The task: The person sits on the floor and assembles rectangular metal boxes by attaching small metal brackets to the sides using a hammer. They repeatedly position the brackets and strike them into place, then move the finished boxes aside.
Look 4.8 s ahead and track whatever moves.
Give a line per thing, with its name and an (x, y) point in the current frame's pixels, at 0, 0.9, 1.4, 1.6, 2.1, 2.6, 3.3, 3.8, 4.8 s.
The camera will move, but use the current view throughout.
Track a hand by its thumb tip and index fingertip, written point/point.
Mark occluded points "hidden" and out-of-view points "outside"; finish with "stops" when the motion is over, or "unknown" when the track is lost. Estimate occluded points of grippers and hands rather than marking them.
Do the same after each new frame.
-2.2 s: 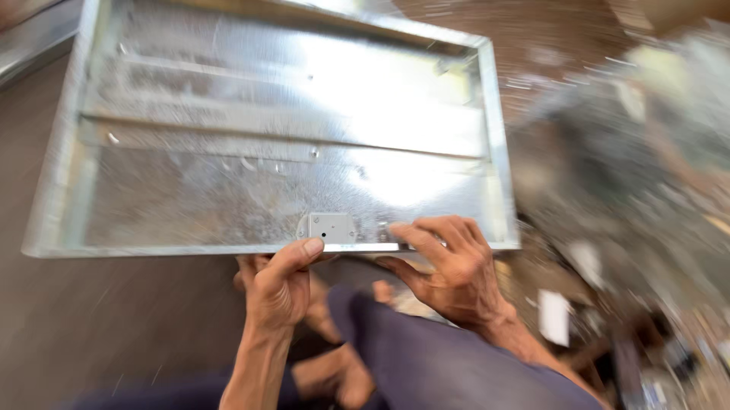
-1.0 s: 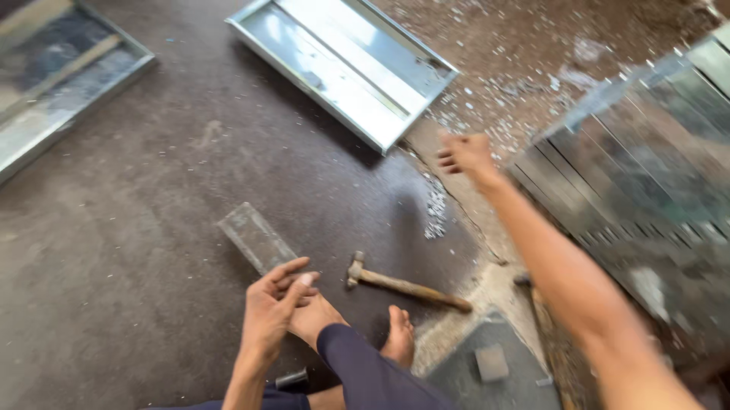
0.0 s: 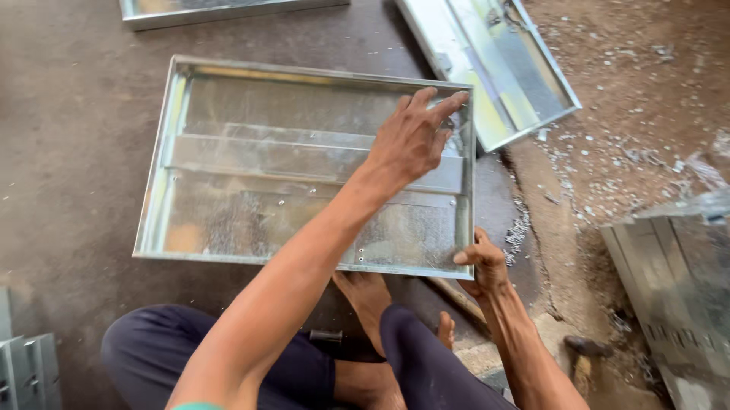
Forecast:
shallow galvanized metal tray: (314, 169) (274, 191) (274, 191) (274, 191) (274, 191) (274, 191) (279, 122) (245, 114) (330, 198)
curved metal handle: (473, 121) (280, 147) (294, 275) (299, 327) (361, 307) (370, 330) (308, 166) (278, 132) hidden
left hand: (438, 140)/(453, 103) (287, 144)/(286, 139) (302, 337)/(305, 318) (291, 336)/(291, 316) (345, 334)/(339, 307) (308, 312)/(292, 285) (271, 150)/(246, 96) (244, 122)/(219, 63) (314, 288)/(362, 250)
right hand: (462, 259)/(454, 238) (498, 196)/(492, 190) (526, 239)/(532, 233) (531, 232)/(535, 231) (367, 290)/(363, 282) (373, 301)/(369, 290) (324, 159)/(328, 154) (302, 109)/(313, 97) (395, 260)/(382, 248)

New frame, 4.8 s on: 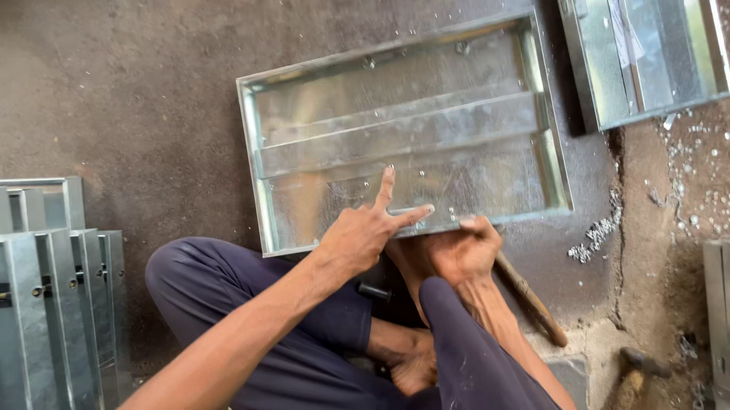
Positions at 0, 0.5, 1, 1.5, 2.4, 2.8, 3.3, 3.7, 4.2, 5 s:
shallow galvanized metal tray: (401, 137) (382, 130) (379, 129) (376, 132) (367, 149) (371, 134) (370, 59) (367, 43) (386, 36) (386, 40)
ball-peen hammer with wooden handle: (522, 290) (506, 298) (443, 229) (425, 225) (443, 236) (563, 292) (556, 309) stops
curved metal handle: hidden hidden hidden hidden hidden hidden (438, 59) (415, 37) (430, 49) (436, 47)
left hand: (369, 233)/(430, 205) (371, 230)/(425, 195) (369, 225)/(425, 194) (371, 229)/(426, 194) (365, 235)/(421, 199) (398, 206)/(451, 153) (394, 28)/outside (397, 30)/outside (395, 14)/outside (398, 32)/outside
right hand: (465, 224)/(450, 206) (528, 334)/(538, 325) (476, 257)/(474, 266) (477, 261)/(476, 270) (490, 303)/(504, 286) (556, 321)/(564, 320) (583, 252)/(587, 251) (467, 151)/(461, 149) (388, 72)/(384, 67) (386, 75)/(395, 64)

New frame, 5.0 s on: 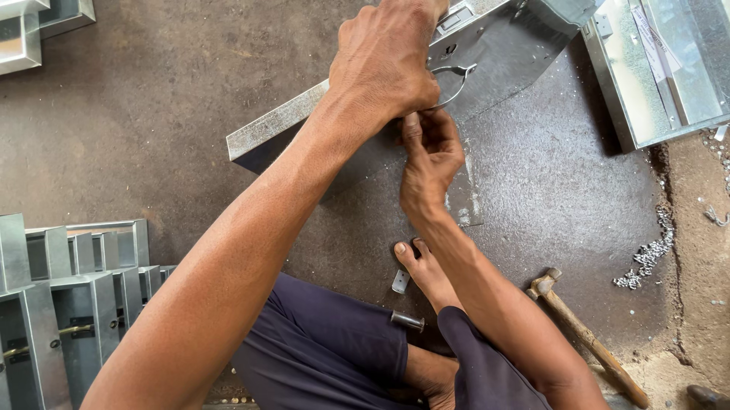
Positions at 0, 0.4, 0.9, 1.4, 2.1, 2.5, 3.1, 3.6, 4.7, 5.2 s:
shallow galvanized metal tray: (405, 91) (419, 109) (470, 177) (471, 159) (474, 174) (467, 169) (468, 181) (421, 178) (402, 165) (402, 165)
ball-peen hammer with wooden handle: (584, 336) (584, 336) (584, 336) (564, 323) (484, 263) (574, 332) (531, 312) (593, 358) stops
curved metal handle: (449, 93) (453, 119) hidden hidden hidden hidden hidden hidden hidden hidden
small flat metal bracket: (400, 281) (400, 281) (400, 281) (400, 281) (400, 281) (400, 281) (400, 281) (400, 281) (441, 277) (459, 271)
left hand: (413, 84)/(430, 25) (411, 171)/(445, 88) (443, 279)/(482, 235) (423, 250)/(474, 225) (421, 255)/(471, 232) (420, 246)/(470, 220) (411, 246)/(460, 223) (344, 243)/(380, 223) (435, 281)/(433, 270) (454, 278)/(457, 267)
right hand: (406, 120)/(415, 110) (428, 152)/(434, 136) (521, 254)/(499, 238) (572, 352)/(605, 336) (521, 303)/(524, 319) (558, 293)/(560, 316) (553, 352)/(549, 347) (649, 306)/(651, 296) (506, 292)/(505, 284) (478, 289)/(480, 276)

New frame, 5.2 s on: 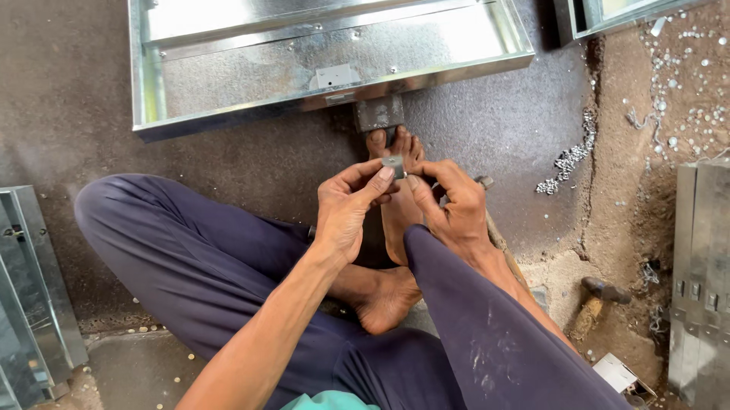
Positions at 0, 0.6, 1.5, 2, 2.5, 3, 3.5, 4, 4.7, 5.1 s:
shallow galvanized metal tray: (325, 28) (325, 28) (325, 28) (325, 28) (319, 22) (312, 21) (304, 28) (308, 38) (325, 38) (331, 40)
ball-peen hammer with wooden handle: (502, 245) (502, 245) (502, 245) (502, 245) (502, 245) (502, 245) (502, 245) (487, 204) (436, 153) (509, 150)
small flat metal bracket: (392, 167) (396, 168) (405, 136) (385, 115) (391, 120) hidden hidden hidden hidden hidden
left hand: (388, 175)/(391, 165) (397, 187)/(392, 170) (386, 142)/(390, 127) (366, 134)/(380, 121) (318, 128)/(324, 110) (332, 135)/(342, 126) (330, 139)/(334, 124) (330, 139)/(330, 119) stops
right hand: (411, 185)/(414, 172) (422, 178)/(421, 170) (409, 135)/(408, 121) (459, 148)/(459, 139) (524, 60)/(528, 65) (499, 94)/(500, 80) (491, 125)/(497, 111) (479, 228)/(480, 219) (386, 146)/(390, 143) (391, 154)/(394, 132)

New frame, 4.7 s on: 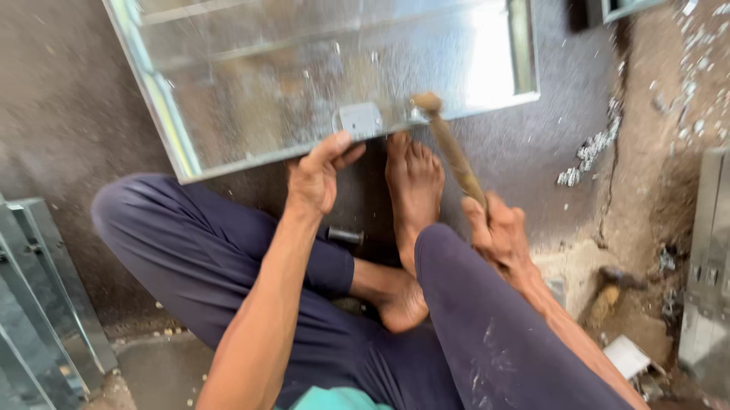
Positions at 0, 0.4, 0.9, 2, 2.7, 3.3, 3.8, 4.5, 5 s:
shallow galvanized metal tray: (328, 43) (335, 43) (315, 29) hidden hidden hidden hidden hidden hidden
shallow galvanized metal tray: (633, 5) (633, 5) (633, 5) (633, 5) (633, 5) outside outside (363, 57) (325, 30)
ball-peen hammer with wooden handle: (456, 165) (536, 159) (465, 168) (525, 241) stops
left hand: (343, 144)/(338, 124) (341, 141)/(335, 119) (339, 138)/(335, 122) outside (433, 207)/(432, 180) (405, 224)/(406, 196) (377, 219)/(372, 190) (278, 175)/(294, 200) outside
right hand: (398, 148)/(401, 143) (403, 154)/(405, 132) (473, 196)/(483, 213) outside (380, 178)/(381, 140) (387, 157)/(384, 123) outside (476, 154)/(473, 149) (596, 126)/(608, 116)

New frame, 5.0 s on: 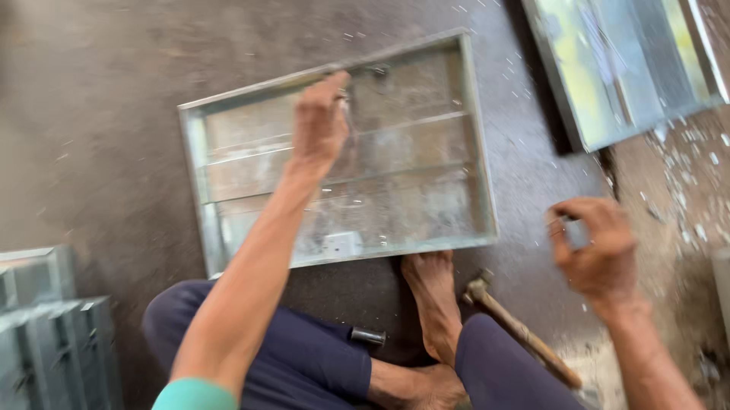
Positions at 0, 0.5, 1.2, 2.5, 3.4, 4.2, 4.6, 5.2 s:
shallow galvanized metal tray: (342, 159) (342, 159) (342, 159) (342, 159) (303, 60) (384, 167) (361, 178) (358, 156)
ball-peen hammer with wooden handle: (519, 330) (519, 330) (519, 330) (519, 330) (519, 330) (519, 330) (519, 330) (447, 247)
curved metal handle: (342, 100) (344, 190) (346, 303) (426, 298) (332, 83) hidden hidden hidden
left hand: (340, 101)/(345, 74) (403, 210)/(400, 206) (340, 318)/(337, 303) (372, 295)/(362, 277) (312, 88)/outside (359, 266)/(401, 230) (363, 263)/(411, 230) (362, 244)/(409, 214)
right hand: (545, 218)/(551, 210) (587, 238)/(595, 233) (585, 236)/(589, 236) (443, 284)/(442, 272) (367, 57)/(373, 50) (447, 232)/(433, 220) (475, 292)/(495, 270) (470, 294)/(465, 297)

